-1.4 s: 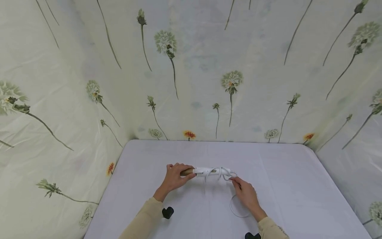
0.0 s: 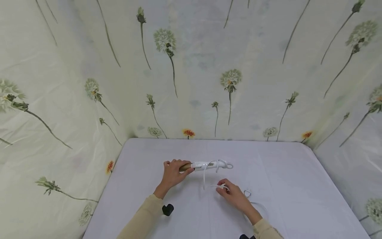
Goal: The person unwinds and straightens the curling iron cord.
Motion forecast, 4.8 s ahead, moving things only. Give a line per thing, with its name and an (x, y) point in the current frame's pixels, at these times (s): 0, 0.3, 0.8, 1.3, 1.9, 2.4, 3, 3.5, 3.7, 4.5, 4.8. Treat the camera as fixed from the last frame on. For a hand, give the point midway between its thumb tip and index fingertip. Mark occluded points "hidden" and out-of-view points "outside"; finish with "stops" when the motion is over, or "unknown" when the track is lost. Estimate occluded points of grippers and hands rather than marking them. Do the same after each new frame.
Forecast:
white and gold corded curling iron: (202, 165) (202, 167) (203, 168) (203, 170) (203, 172) (202, 173) (202, 170) stops
right hand: (223, 184) (223, 190) (228, 178) (231, 166) (235, 160) (234, 166) (230, 176) (227, 181) (226, 183) stops

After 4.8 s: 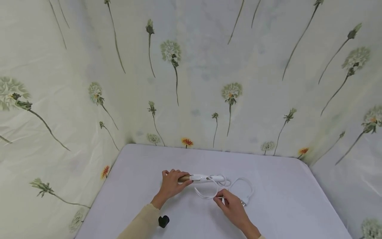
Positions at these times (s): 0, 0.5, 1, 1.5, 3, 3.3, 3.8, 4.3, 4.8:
white and gold corded curling iron: (199, 177) (202, 181) (202, 186) (202, 190) (198, 175) (197, 174) (196, 178) (195, 182) (192, 182)
left hand: (198, 176) (199, 178) (200, 182) (199, 186) (196, 175) (195, 174) (195, 176) (193, 180) (190, 180)
right hand: (220, 195) (222, 188) (230, 177) (235, 178) (224, 196) (223, 196) (229, 182) (236, 167) (232, 179)

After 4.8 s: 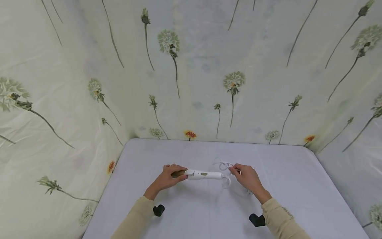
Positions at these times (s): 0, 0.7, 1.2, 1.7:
white and gold corded curling iron: (196, 174) (196, 163) (199, 159) hidden
left hand: (195, 172) (195, 163) (198, 160) unknown
right hand: (236, 169) (229, 182) (224, 192) unknown

